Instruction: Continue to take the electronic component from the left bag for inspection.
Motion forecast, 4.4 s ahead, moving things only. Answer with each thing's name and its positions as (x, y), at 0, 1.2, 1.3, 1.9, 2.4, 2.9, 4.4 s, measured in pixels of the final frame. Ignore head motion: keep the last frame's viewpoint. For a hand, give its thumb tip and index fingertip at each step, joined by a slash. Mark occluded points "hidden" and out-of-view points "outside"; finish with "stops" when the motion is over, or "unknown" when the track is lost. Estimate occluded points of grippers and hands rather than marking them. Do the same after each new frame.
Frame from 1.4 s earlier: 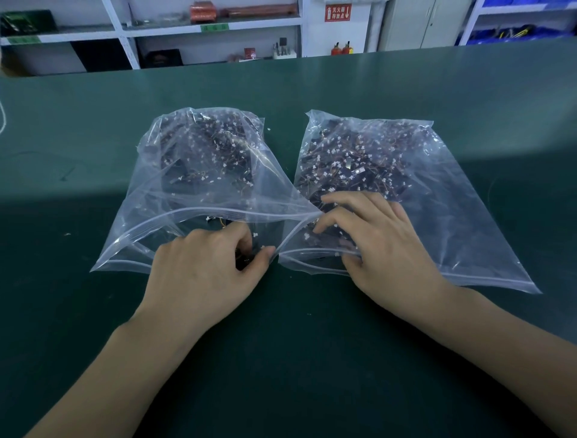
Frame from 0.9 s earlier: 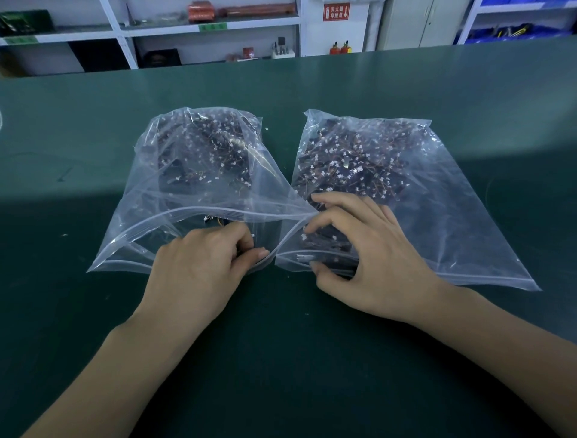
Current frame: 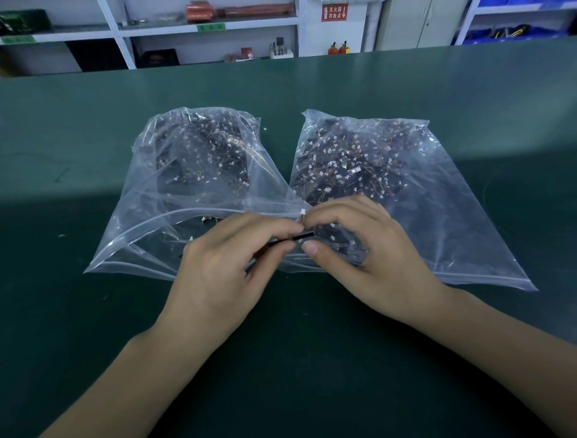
black strip component with wire and white plug: (298, 237) (303, 240) (303, 241) (294, 225) (309, 250) (315, 247) hidden
left hand: (283, 241)/(290, 227) (292, 243)/(284, 248) (293, 241)/(285, 248) (276, 227)/(275, 228) (281, 237)/(294, 233) (291, 246)/(297, 251) (238, 238)/(238, 228)
right hand: (309, 244)/(305, 227) (313, 240)/(316, 236) (313, 239)/(316, 234) (306, 260)/(309, 219) (341, 237)/(328, 225) (336, 240)/(324, 227) (310, 264)/(314, 245)

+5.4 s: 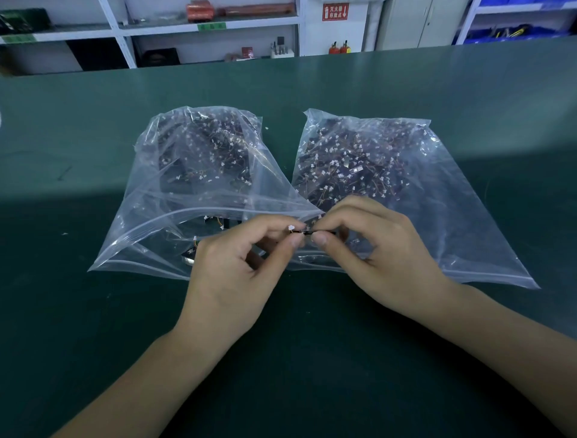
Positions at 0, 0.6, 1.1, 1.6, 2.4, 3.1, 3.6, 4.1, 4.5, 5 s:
black strip component with wire and white plug: (306, 232) (306, 237) (305, 234) (305, 233) (305, 236) (306, 235) (311, 237) (317, 245) hidden hidden
left hand: (293, 239)/(300, 229) (293, 242)/(295, 246) (286, 238)/(290, 244) (292, 239)/(296, 238) (291, 242)/(294, 249) (289, 241)/(297, 241) (288, 240)/(292, 237) (289, 243)/(291, 255) (320, 256)/(306, 260) (272, 238)/(245, 259)
right hand: (320, 235)/(319, 239) (317, 238)/(315, 240) (316, 236)/(316, 241) (319, 233)/(318, 240) (317, 234)/(317, 242) (316, 237)/(317, 238) (339, 247)/(325, 229) (342, 237)/(327, 224) (336, 247)/(317, 232) (326, 256)/(319, 238)

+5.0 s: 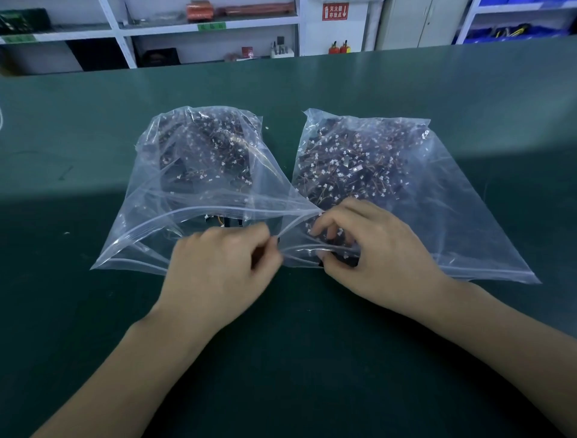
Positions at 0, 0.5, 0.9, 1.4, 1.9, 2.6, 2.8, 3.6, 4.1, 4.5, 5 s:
black strip component with wire and white plug: hidden hidden hidden hidden (295, 247) (312, 233) (311, 232) (308, 236) (299, 221) (318, 249) hidden
left hand: (272, 237)/(246, 257) (257, 238)/(229, 245) (242, 240)/(232, 245) (258, 229)/(253, 232) (294, 236)/(294, 236) (289, 232)/(284, 247) (288, 236)/(287, 248) (287, 239)/(286, 251) (274, 222)/(281, 215) (295, 241)/(295, 239) (307, 260)/(309, 262)
right hand: (325, 254)/(319, 237) (341, 245)/(330, 240) (305, 265)/(319, 248) (308, 256)/(318, 243) (326, 233)/(315, 262) (314, 241)/(314, 249) (314, 235)/(312, 246) (314, 236)/(309, 248) (320, 261)/(311, 234) (342, 238)/(327, 229) (337, 245)/(322, 239)

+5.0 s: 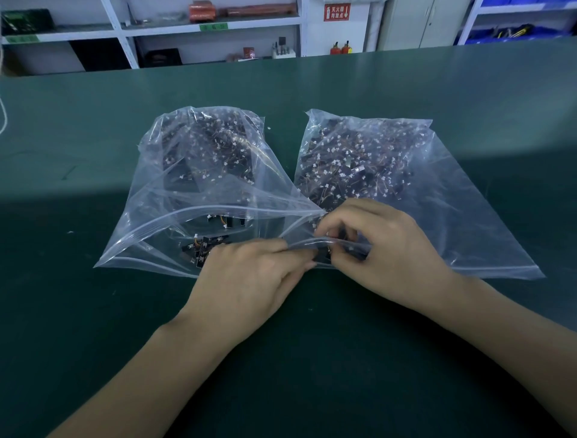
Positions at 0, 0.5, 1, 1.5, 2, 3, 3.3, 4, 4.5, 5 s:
black strip component with wire and white plug: hidden hidden hidden hidden (304, 244) (306, 242) (306, 241) (306, 240) (301, 219) (324, 242)
left hand: (310, 260)/(312, 262) (261, 236)/(227, 249) (252, 247)/(227, 250) (252, 233)/(235, 246) (291, 230)/(289, 237) (291, 246)/(288, 261) (292, 246)/(289, 262) (292, 243)/(289, 259) (275, 224)/(284, 237) (287, 242)/(294, 241)
right hand: (340, 245)/(324, 239) (339, 247)/(322, 240) (340, 247)/(323, 241) (332, 257)/(321, 245) (316, 241)/(311, 242) (315, 243)/(309, 217) (316, 242)/(310, 218) (317, 241)/(310, 230) (326, 265)/(308, 203) (341, 241)/(320, 202)

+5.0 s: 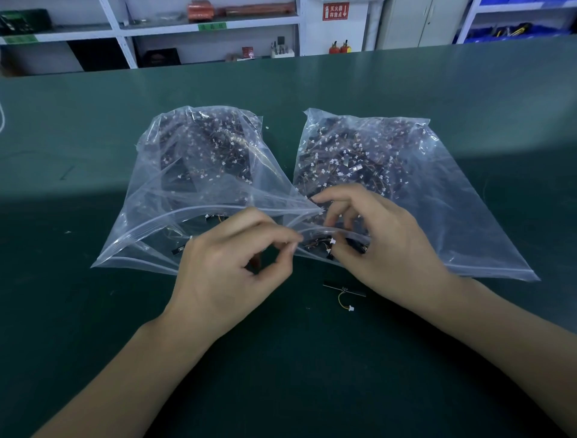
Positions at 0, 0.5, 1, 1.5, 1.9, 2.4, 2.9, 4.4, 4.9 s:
black strip component with wire and white plug: (344, 293) (344, 293) (344, 293) (344, 293) (341, 290) (307, 240) (308, 234) (320, 250) (319, 259)
left hand: (284, 241)/(291, 239) (291, 250)/(296, 253) (298, 257)/(311, 251) (338, 293)/(339, 285) (321, 281)/(315, 288) (291, 243)/(287, 252) (292, 235)/(287, 249) (296, 243)/(293, 252) (300, 255)/(297, 264)
right hand: (338, 239)/(317, 201) (341, 227)/(322, 206) (332, 230)/(316, 230) (320, 245)/(315, 236) (321, 253)/(314, 234) (318, 228)/(318, 246) (320, 234)/(316, 247) (335, 239)/(319, 222) (334, 239)/(317, 225)

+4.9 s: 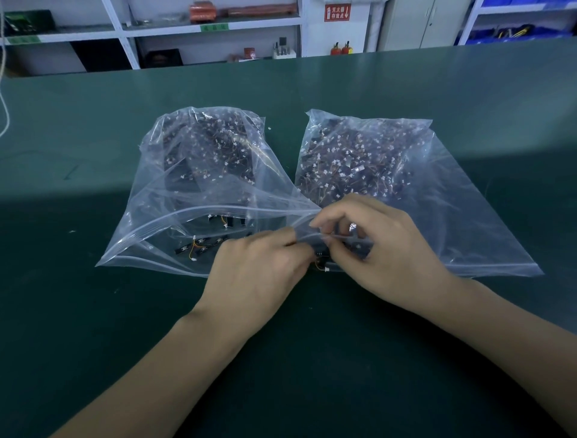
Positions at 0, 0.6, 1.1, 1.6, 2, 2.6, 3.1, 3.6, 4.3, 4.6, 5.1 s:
black strip component with wire and white plug: hidden hidden hidden hidden hidden hidden hidden (306, 244) (306, 232) (308, 239) (306, 239)
left hand: (302, 255)/(299, 264) (300, 247)/(316, 230) (284, 250)/(296, 261) (230, 228)/(227, 228) (225, 233)/(211, 240) (267, 245)/(237, 253) (259, 230)/(243, 240) (305, 244)/(295, 241) (293, 231)/(287, 240) (291, 239)/(290, 250) (290, 240)/(289, 249)
right hand: (336, 239)/(319, 226) (321, 254)/(319, 228) (367, 243)/(342, 220) (328, 263)/(321, 233) (316, 259)/(319, 228) (316, 258)/(317, 225) (313, 258)/(314, 223) (329, 222)/(316, 234) (322, 227)/(321, 236) (320, 232)/(321, 241) (318, 233)/(318, 243)

